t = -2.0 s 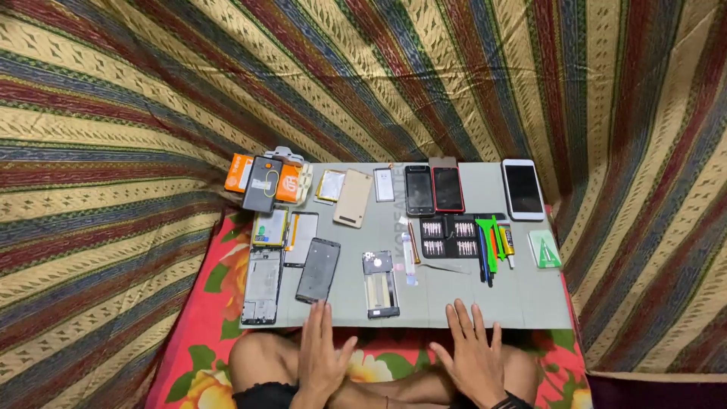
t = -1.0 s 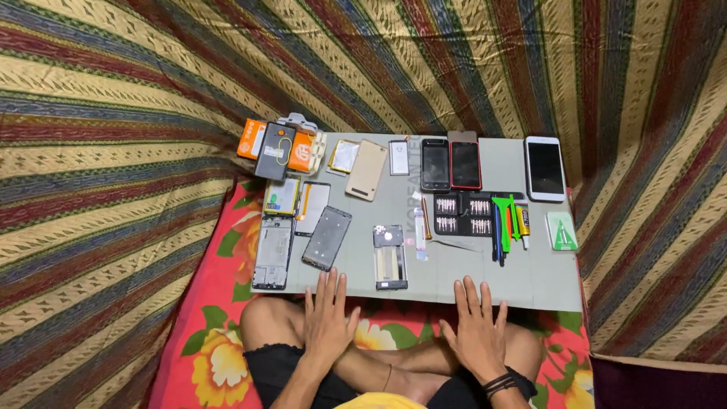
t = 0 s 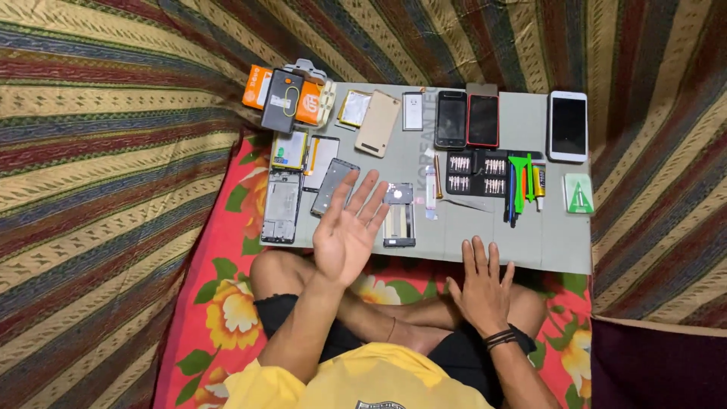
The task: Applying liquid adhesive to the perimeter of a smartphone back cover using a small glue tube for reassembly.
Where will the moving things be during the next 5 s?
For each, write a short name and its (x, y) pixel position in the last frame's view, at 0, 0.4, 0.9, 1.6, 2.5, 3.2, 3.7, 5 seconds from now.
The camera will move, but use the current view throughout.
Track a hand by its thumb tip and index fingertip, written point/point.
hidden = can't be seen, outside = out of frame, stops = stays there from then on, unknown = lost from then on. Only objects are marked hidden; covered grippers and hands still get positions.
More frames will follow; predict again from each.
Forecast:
dark gray phone frame: (334, 185) (334, 185) (334, 185) (334, 185) (334, 185) (334, 185) (342, 188) (391, 187)
left hand: (334, 197)/(352, 170) (333, 213)/(319, 189) (325, 208)/(314, 185) (359, 215)/(348, 200) (342, 228)/(338, 213) (329, 183)/(331, 179) (341, 191)/(322, 166) (391, 187)/(372, 151)
right hand: (450, 278)/(465, 241) (451, 277)/(466, 240) (453, 276)/(467, 241) (451, 276)/(467, 240) (452, 272)/(465, 239) (452, 272)/(465, 239) (452, 272)/(464, 239) (425, 257)/(444, 220)

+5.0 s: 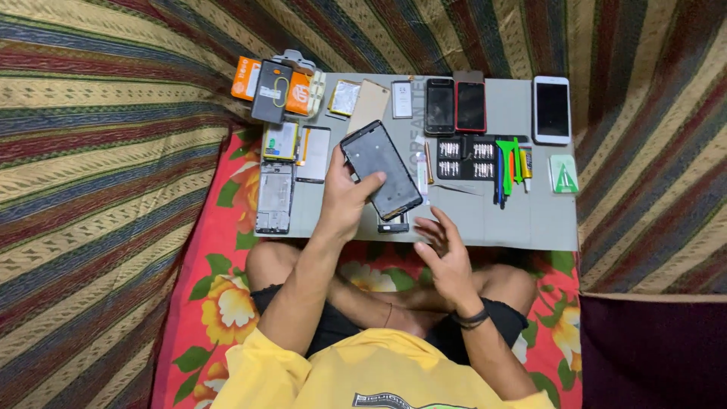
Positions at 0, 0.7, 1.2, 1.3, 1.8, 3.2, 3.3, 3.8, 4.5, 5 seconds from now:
dark gray phone frame: (381, 169) (397, 174) (398, 168) (395, 167) (384, 173) (391, 179) (396, 184) (407, 189) (416, 195) (419, 198)
left hand: (380, 175)/(359, 140) (403, 181)/(373, 138) (366, 168)/(389, 152) (358, 169)/(381, 137) (344, 172)/(395, 148) (344, 153)/(398, 154) (350, 153)/(410, 156) (364, 155)/(427, 166) (374, 159)/(431, 175) (379, 161)/(435, 179)
right hand: (416, 244)/(434, 208) (440, 217)/(425, 202) (446, 214)/(431, 200) (443, 214)/(427, 201) (431, 221)/(412, 208) (447, 197)/(453, 184) (449, 197)/(453, 187) (448, 196)/(455, 191) (456, 194)/(464, 193) (459, 193)/(465, 190)

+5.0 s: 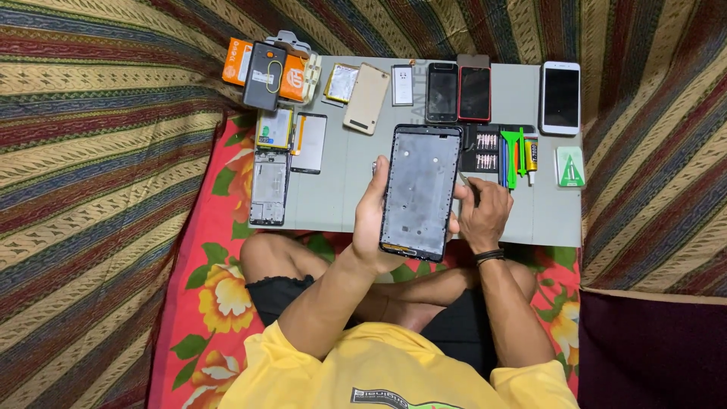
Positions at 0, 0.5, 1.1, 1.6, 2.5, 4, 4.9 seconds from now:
dark gray phone frame: (420, 192) (421, 195) (426, 193) (419, 192) (417, 171) (394, 161) (395, 166)
left hand: (378, 152)/(438, 171) (374, 146)/(442, 179) (384, 163)/(429, 153) (377, 162)/(430, 162) (372, 141)/(429, 144) (352, 150)/(387, 129) (364, 166)/(383, 127)

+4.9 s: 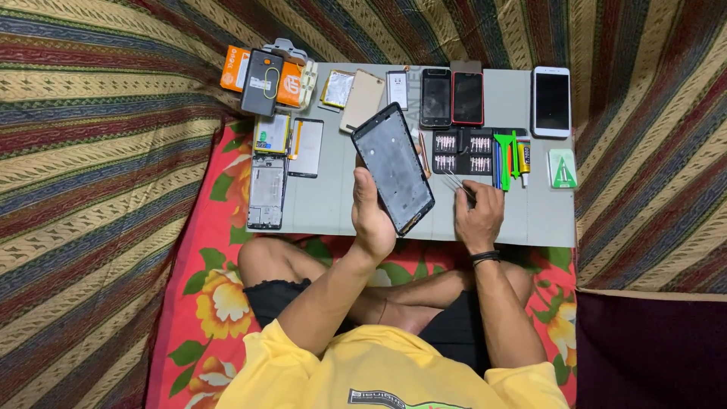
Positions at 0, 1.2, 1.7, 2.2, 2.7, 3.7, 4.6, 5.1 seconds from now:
metal tweezers: (462, 187) (464, 188) (482, 193) (450, 209) stops
left hand: (362, 167)/(381, 130) (354, 161)/(398, 142) (368, 163)/(397, 142) (373, 171)/(401, 143) stops
right hand: (458, 189)/(463, 183) (462, 187)/(466, 182) (480, 200)/(488, 186) (454, 214)/(457, 202) stops

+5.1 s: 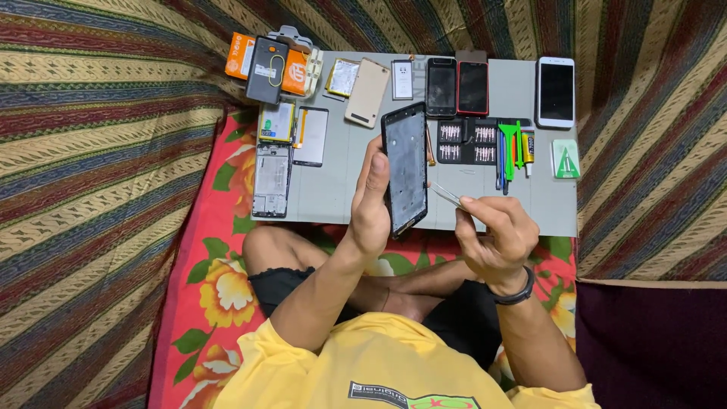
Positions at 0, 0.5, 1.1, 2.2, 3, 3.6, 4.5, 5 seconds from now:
dark gray phone frame: (406, 168) (406, 168) (408, 168) (407, 167) (404, 167) (342, 160) (351, 168) (351, 168)
metal tweezers: (452, 199) (452, 200) (453, 199) (455, 199) (466, 196) (465, 183) (453, 188) (454, 191)
left hand: (378, 156)/(407, 130) (377, 157)/(407, 133) (379, 158)/(408, 132) (377, 156)/(407, 132) (374, 152)/(404, 134) (316, 145)/(342, 148) (311, 149)/(313, 144) (338, 176)/(336, 168)
right hand: (460, 203)/(462, 192) (459, 201)/(460, 192) (459, 203)/(461, 193) (460, 204)/(463, 194) (470, 199)/(474, 191) (462, 184)/(464, 177) (451, 189)/(453, 180) (450, 189)/(452, 183)

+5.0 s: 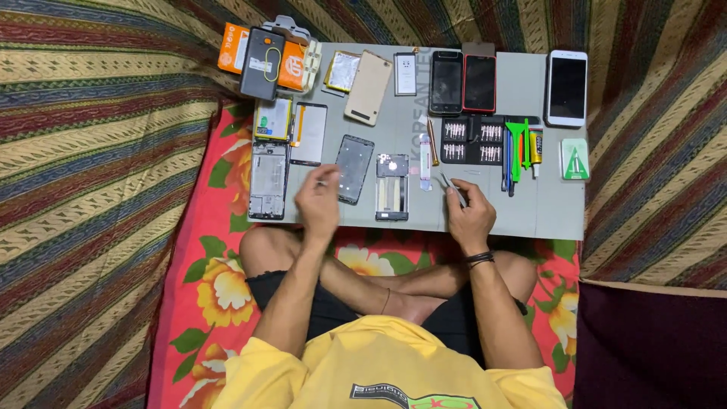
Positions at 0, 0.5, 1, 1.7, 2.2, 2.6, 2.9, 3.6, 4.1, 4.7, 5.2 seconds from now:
left hand: (335, 175)/(334, 167) (428, 187)/(429, 181) (419, 183)/(417, 183) (314, 170)/(316, 176) (322, 180)/(318, 183) (306, 168)/(308, 186) (323, 182)/(317, 183) (314, 186)/(315, 181) (334, 220)/(323, 191) (341, 225)/(332, 202) (340, 226)/(327, 200)

